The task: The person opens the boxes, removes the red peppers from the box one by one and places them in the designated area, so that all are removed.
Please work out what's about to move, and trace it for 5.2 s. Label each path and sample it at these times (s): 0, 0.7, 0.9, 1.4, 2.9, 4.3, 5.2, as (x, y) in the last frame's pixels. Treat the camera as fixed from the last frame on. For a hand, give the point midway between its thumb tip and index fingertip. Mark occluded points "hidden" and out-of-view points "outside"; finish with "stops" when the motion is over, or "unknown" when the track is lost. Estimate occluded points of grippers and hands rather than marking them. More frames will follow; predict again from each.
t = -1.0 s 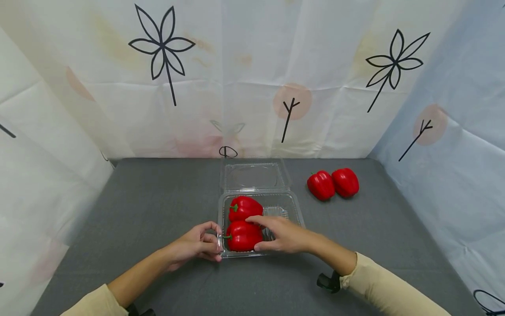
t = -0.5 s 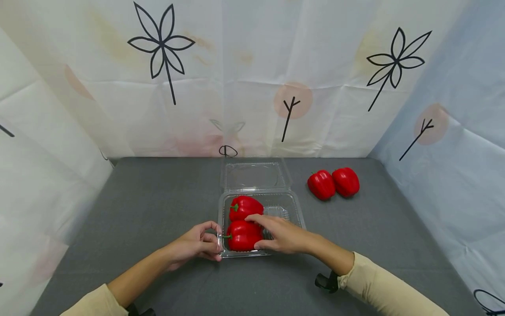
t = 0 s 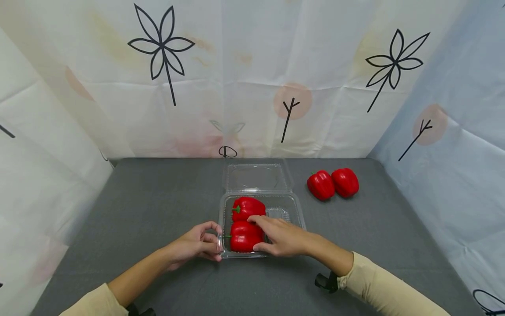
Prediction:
red bell pepper: (246, 236) (248, 236) (247, 235) (259, 230) (348, 206) (364, 212) (365, 212)
right hand: (249, 237) (251, 235) (251, 231) (265, 227) (356, 208) (374, 209) (300, 194)

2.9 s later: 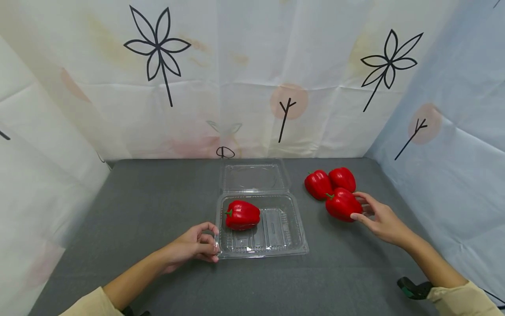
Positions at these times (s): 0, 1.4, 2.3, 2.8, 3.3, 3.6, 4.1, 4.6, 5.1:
red bell pepper: (344, 205) (361, 210) stops
right hand: (353, 207) (371, 208) (297, 194) (270, 205) (254, 218) (249, 220) (244, 218) (243, 218) (251, 221)

